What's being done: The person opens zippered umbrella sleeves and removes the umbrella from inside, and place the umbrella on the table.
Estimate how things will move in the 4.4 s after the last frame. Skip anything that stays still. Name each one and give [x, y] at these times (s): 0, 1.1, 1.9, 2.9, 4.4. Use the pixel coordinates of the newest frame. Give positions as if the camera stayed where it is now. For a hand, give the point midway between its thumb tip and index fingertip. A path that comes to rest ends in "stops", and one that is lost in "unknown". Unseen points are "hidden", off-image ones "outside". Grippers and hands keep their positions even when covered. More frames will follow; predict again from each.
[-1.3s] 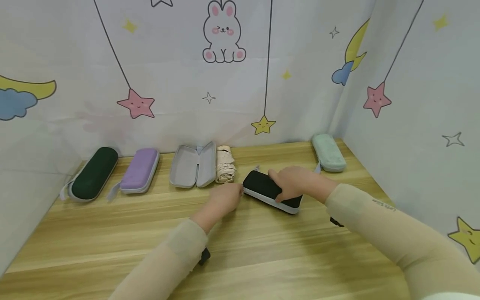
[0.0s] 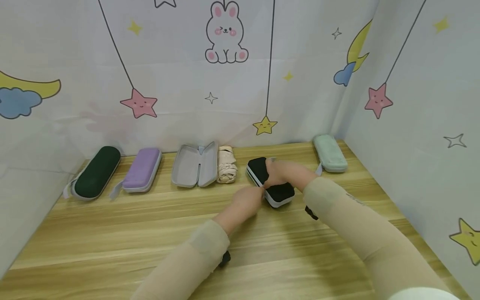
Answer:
black zippered umbrella case: [271, 182] [267, 179] [266, 184] [266, 185] [261, 192]
left hand: [257, 197] [261, 208] [254, 216] [250, 183] [243, 191]
right hand: [260, 172] [254, 170] [256, 187] [265, 213] [278, 218]

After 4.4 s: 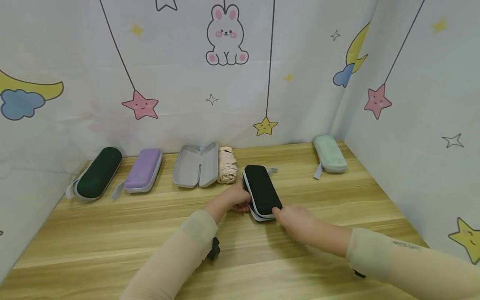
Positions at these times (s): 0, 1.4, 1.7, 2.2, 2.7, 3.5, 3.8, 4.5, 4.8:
left hand: [244, 191] [245, 191] [245, 191] [245, 191] [247, 192] [248, 193] [248, 192] [245, 204] [247, 202]
right hand: [278, 218] [282, 210] [281, 208] [281, 200] [278, 191] [277, 184] [276, 184] [258, 191] [253, 215]

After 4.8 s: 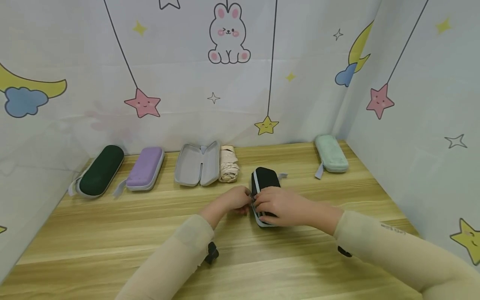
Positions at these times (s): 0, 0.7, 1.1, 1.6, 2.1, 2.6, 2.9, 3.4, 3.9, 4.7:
black zippered umbrella case: [269, 197] [274, 196] [280, 196] [284, 197] [282, 197] [280, 196] [280, 196] [280, 197] [272, 194] [268, 191]
black folded umbrella: hidden [270, 195] [270, 195] [275, 196] [271, 197] [269, 197] [270, 196] [273, 182] [291, 168] [303, 184]
left hand: [248, 201] [251, 199] [252, 199] [256, 197] [253, 211] [254, 217] [254, 216] [252, 210] [246, 204] [241, 200]
right hand: [254, 214] [273, 209] [272, 188] [268, 182] [262, 179] [260, 179] [260, 178] [264, 163] [280, 149] [294, 165]

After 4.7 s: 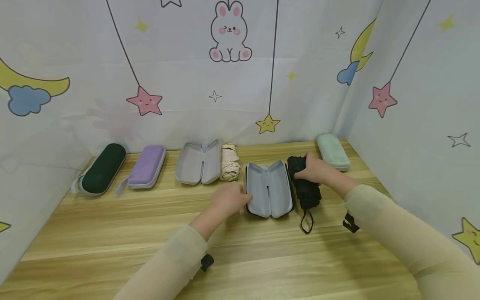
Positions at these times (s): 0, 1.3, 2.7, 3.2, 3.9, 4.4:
black zippered umbrella case: [269, 189] [270, 189] [269, 160] [268, 157] stops
black folded umbrella: [305, 182] [301, 188] [293, 159] stops
left hand: [242, 199] [277, 218] [275, 181] [273, 178] [275, 176] [277, 174]
right hand: [296, 164] [297, 194] [289, 166] [288, 163] [290, 160] [314, 154]

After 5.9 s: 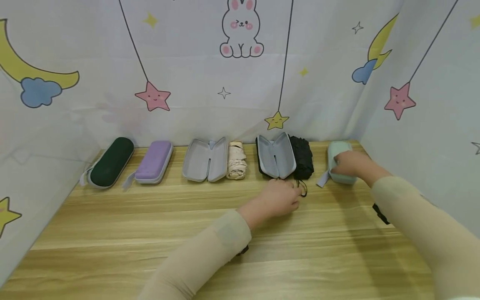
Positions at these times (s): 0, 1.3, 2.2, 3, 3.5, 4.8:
mint green zippered umbrella case: [342, 163] [333, 184] [325, 196] [315, 205] [307, 208] [269, 205]
left hand: [293, 197] [296, 207] [287, 207] [273, 207] [263, 207] [232, 189]
right hand: [327, 164] [319, 192] [306, 194] [315, 185] [310, 191] [275, 198]

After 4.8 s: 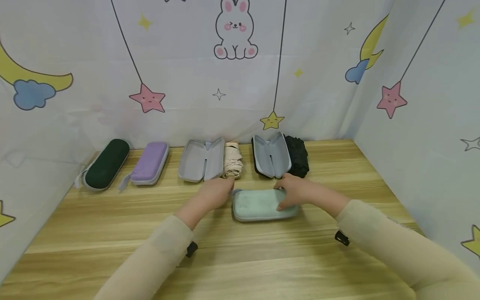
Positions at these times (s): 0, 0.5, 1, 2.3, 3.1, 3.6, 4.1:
mint green zippered umbrella case: [265, 205] [254, 202] [252, 201] [251, 205] [253, 207] [260, 210] [258, 212]
left hand: [228, 189] [219, 182] [215, 178] [216, 191] [213, 199] [218, 206] [223, 206]
right hand: [271, 198] [261, 197] [259, 199] [258, 202] [255, 207] [260, 211] [257, 213]

